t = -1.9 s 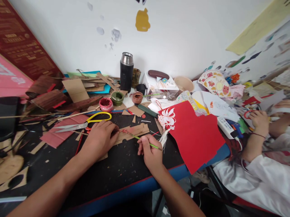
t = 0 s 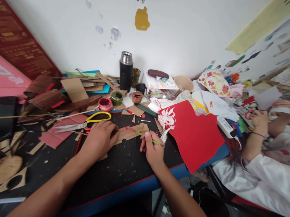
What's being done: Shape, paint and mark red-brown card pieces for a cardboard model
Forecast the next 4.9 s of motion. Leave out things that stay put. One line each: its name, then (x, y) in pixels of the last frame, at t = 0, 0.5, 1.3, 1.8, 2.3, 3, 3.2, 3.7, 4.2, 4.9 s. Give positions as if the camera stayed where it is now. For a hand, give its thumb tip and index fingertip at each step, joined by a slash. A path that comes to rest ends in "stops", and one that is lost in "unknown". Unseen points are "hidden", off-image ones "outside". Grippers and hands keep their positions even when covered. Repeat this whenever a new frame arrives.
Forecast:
right hand: (147, 132)/(141, 140) (147, 133)/(141, 141) (147, 132)/(142, 141) (150, 133)/(144, 143) (148, 132)/(142, 142) (155, 132)/(148, 142) (155, 133)/(148, 141) (152, 133)/(145, 142) (151, 134)/(145, 143) (154, 134)/(146, 143)

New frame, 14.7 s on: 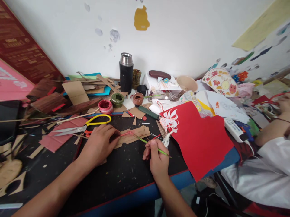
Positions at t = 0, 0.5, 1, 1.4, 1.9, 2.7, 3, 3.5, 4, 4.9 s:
green-handled paintbrush: (151, 145) (152, 144) (150, 145) (151, 146) (149, 145) (147, 148) (146, 147) (147, 146) (150, 145) (152, 145)
thin red-painted card strip: (125, 134) (125, 134) (125, 134) (124, 134) (124, 133) (125, 134) (124, 134) (125, 134) (125, 134) (102, 130)
left hand: (120, 135)/(119, 137) (120, 135)/(119, 137) (120, 135)/(119, 137) (120, 134)/(119, 136) (121, 134)/(119, 136) (121, 135)/(120, 137) (121, 135)/(120, 137) (121, 135)/(120, 137) (121, 135)/(120, 137) (97, 133)/(94, 132)
right hand: (153, 139)/(146, 148) (154, 138)/(147, 147) (152, 138)/(144, 147) (154, 139)/(146, 149) (151, 138)/(144, 148) (147, 143)/(140, 151) (146, 142)/(140, 150) (148, 140)/(141, 149) (151, 139)/(144, 148) (154, 139)/(147, 148)

